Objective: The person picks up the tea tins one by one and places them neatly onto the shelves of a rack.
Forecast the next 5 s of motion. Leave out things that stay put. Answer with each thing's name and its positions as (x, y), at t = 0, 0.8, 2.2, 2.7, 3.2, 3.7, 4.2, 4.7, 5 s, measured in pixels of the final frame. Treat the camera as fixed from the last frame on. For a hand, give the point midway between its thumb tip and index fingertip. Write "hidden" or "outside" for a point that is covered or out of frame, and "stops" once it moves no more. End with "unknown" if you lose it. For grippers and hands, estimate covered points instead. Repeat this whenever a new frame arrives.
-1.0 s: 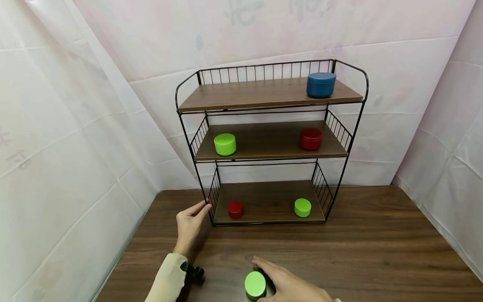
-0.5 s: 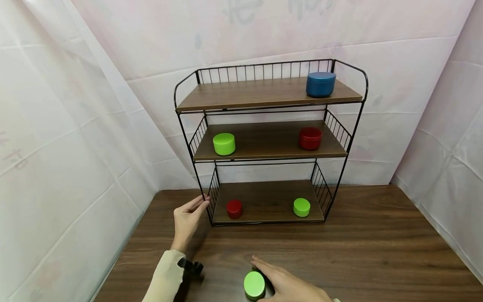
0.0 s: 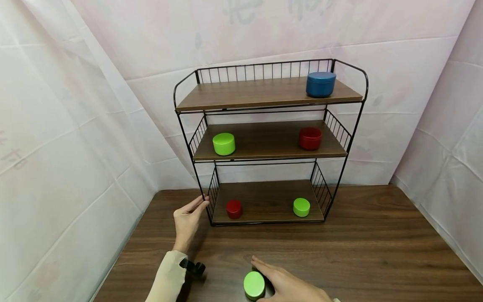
lime green round tea tin: (254, 286) (253, 286) (256, 240) (256, 231) (256, 214) (249, 203) (247, 188) (235, 163) (229, 146)
right hand: (245, 282) (243, 287) (247, 241) (247, 232) (246, 214) (240, 203) (238, 187) (227, 162) (222, 145)

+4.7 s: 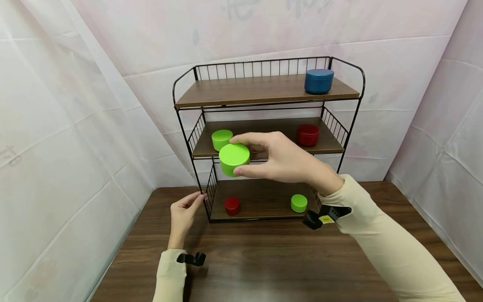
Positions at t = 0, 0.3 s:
lime green round tea tin: (234, 159) (229, 143)
right hand: (226, 159) (221, 141)

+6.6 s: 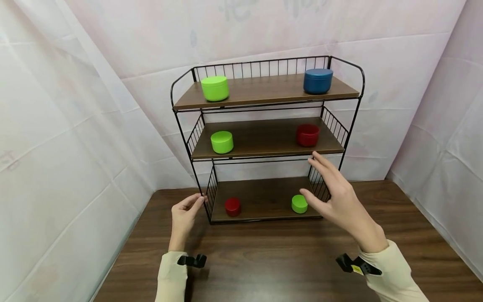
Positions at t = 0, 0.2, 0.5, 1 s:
right hand: (300, 175) (307, 183) (311, 189) (313, 195)

